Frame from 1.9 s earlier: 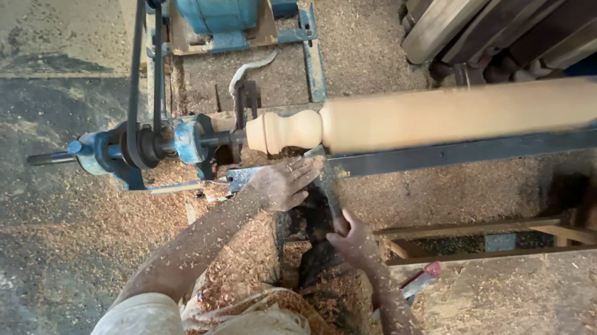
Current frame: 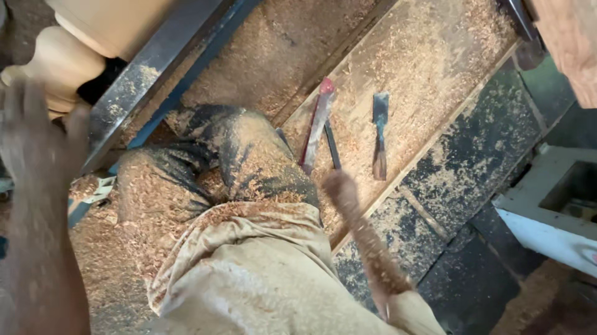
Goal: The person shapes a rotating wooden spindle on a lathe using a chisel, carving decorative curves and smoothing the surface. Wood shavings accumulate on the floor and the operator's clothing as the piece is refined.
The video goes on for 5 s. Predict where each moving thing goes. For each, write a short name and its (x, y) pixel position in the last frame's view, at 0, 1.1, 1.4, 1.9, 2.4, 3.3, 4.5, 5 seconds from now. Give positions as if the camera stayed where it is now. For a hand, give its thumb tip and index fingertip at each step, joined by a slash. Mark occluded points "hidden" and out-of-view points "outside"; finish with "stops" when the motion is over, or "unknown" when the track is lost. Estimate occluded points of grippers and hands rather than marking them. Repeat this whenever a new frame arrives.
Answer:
narrow dark pointed chisel: (334, 154) (210, 126) (202, 133) (184, 122) (182, 121) (188, 118) (170, 127) (159, 144)
left hand: (76, 119)/(38, 99) (241, 150)/(244, 156) (164, 141)/(168, 106) (148, 112)/(143, 83) (148, 109)/(144, 82) (145, 109)/(139, 81) (146, 108)/(138, 88) (140, 108)/(134, 92)
right hand: (323, 170)/(325, 168) (241, 178)/(242, 160) (230, 158)/(232, 160) (210, 148)/(204, 128) (205, 146)/(199, 125) (213, 138)/(206, 121) (190, 155)/(188, 132) (166, 172)/(170, 144)

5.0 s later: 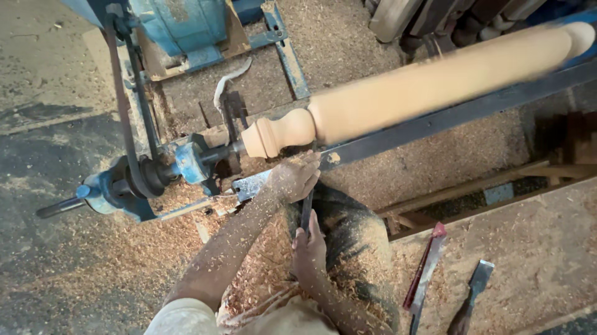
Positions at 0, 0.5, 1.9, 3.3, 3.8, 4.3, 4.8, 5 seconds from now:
narrow dark pointed chisel: (307, 205) (408, 273) hidden hidden hidden hidden hidden hidden
narrow flat-tipped steel chisel: hidden hidden (319, 218) (300, 202) (321, 214) (310, 206) stops
left hand: (315, 174)/(317, 160) (266, 213)/(275, 192) (297, 194)/(301, 181) (305, 183)/(314, 171) (306, 200)/(314, 180) (278, 201)/(295, 182) stops
right hand: (297, 229)/(310, 208) (401, 304)/(403, 298) (317, 252)/(315, 249) (298, 211)/(290, 218) (324, 218)/(318, 229) (314, 215)/(310, 214) stops

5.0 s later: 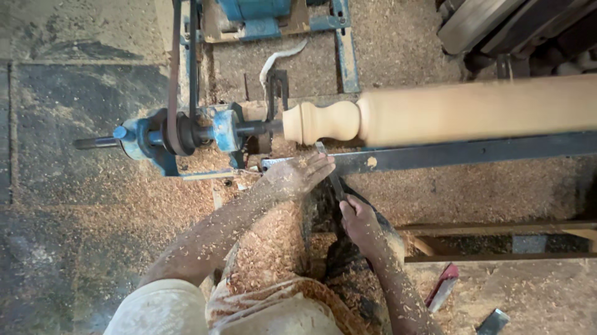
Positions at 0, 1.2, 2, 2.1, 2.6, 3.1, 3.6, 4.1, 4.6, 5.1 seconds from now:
narrow flat-tipped steel chisel: (340, 191) (338, 192) (338, 196) (337, 195) (323, 200) (303, 206) (317, 205) (345, 193) stops
left hand: (311, 180)/(332, 162) (311, 182)/(334, 168) (315, 190)/(331, 168) (316, 192)/(330, 169) (322, 189)/(326, 166) (320, 180)/(315, 177) (326, 190)/(329, 169) (323, 197)/(338, 167) stops
right hand: (341, 204)/(335, 200) (338, 208)/(339, 205) (343, 203)/(341, 188) (342, 204)/(341, 189) (323, 212)/(328, 196) (301, 210)/(306, 193) (320, 213)/(326, 197) (352, 200)/(351, 187) stops

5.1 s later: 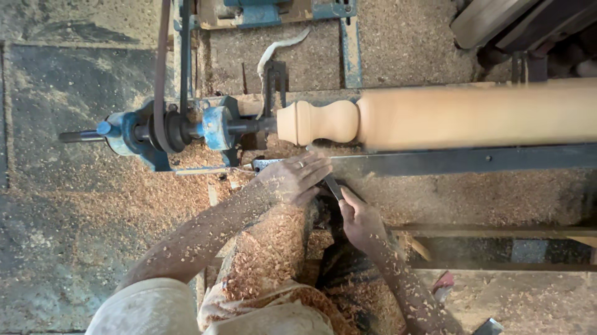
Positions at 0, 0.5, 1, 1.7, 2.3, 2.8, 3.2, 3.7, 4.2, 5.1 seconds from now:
narrow flat-tipped steel chisel: (336, 190) (330, 193) (320, 198) (316, 210) (338, 195) (338, 195) (337, 192) (335, 192) (327, 211) (282, 207)
left hand: (315, 192)/(329, 165) (320, 189)/(330, 161) (320, 191)/(325, 163) (317, 196)/(328, 169) (320, 195)/(335, 164) (317, 191)/(333, 162) (315, 193)/(334, 163) (313, 193)/(333, 162) (306, 193)/(327, 176) (290, 179)/(301, 169)
right hand: (343, 202)/(344, 190) (335, 203)/(338, 190) (323, 207)/(329, 192) (316, 217)/(322, 212) (340, 201)/(335, 209) (340, 202)/(336, 211) (339, 200)/(334, 207) (339, 200)/(333, 207) (327, 217)/(328, 215) (284, 214)/(297, 193)

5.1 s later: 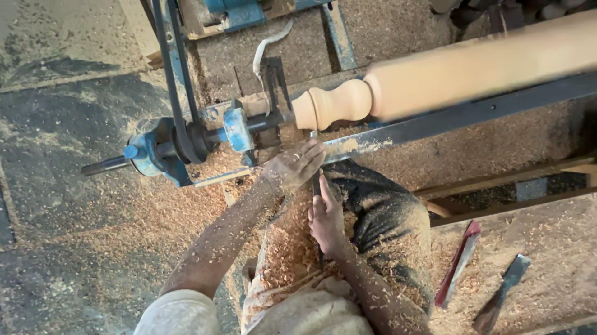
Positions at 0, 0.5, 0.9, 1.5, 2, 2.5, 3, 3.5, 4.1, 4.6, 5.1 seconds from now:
wide flat chisel with wooden handle: (502, 292) (502, 292) (502, 292) (502, 292) (502, 292) (509, 294) (328, 202) (314, 191) (317, 190) (332, 193) (342, 187)
narrow flat-tipped steel chisel: (316, 189) (314, 186) (311, 186) (376, 196) (430, 275) (434, 256) stops
left hand: (313, 165)/(322, 152) (315, 168)/(322, 150) (317, 167)/(322, 150) (305, 167)/(301, 140) (406, 232)/(397, 218) (252, 213)/(245, 203) (314, 159)/(307, 150) (318, 153)/(318, 148) (318, 152)/(318, 148) (330, 180)/(333, 155) (326, 182)/(336, 153)
right hand: (315, 198)/(321, 177) (313, 198)/(320, 175) (312, 197)/(319, 173) (372, 205)/(366, 195) (419, 303)/(425, 293) (488, 285)/(498, 279) (321, 213)/(323, 202) (300, 200)/(306, 196) (300, 200)/(306, 189) (321, 205)/(321, 192) (333, 202)/(330, 184)

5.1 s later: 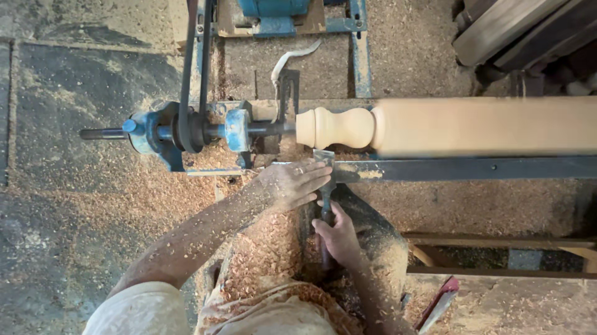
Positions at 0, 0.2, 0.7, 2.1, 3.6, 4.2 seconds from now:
wide flat chisel with wooden handle: (326, 208) (316, 208) (304, 209) (346, 200) (352, 198) (351, 198)
left hand: (312, 199)/(328, 173) (312, 196)/(323, 174) (317, 189)/(325, 172) (306, 215)/(337, 190) (311, 193)/(334, 171) (312, 191)/(334, 169)
right hand: (314, 222)/(317, 203) (304, 220)/(308, 203) (291, 216)/(295, 209) (340, 221)/(338, 200) (361, 231)/(367, 206) (359, 232)/(365, 212)

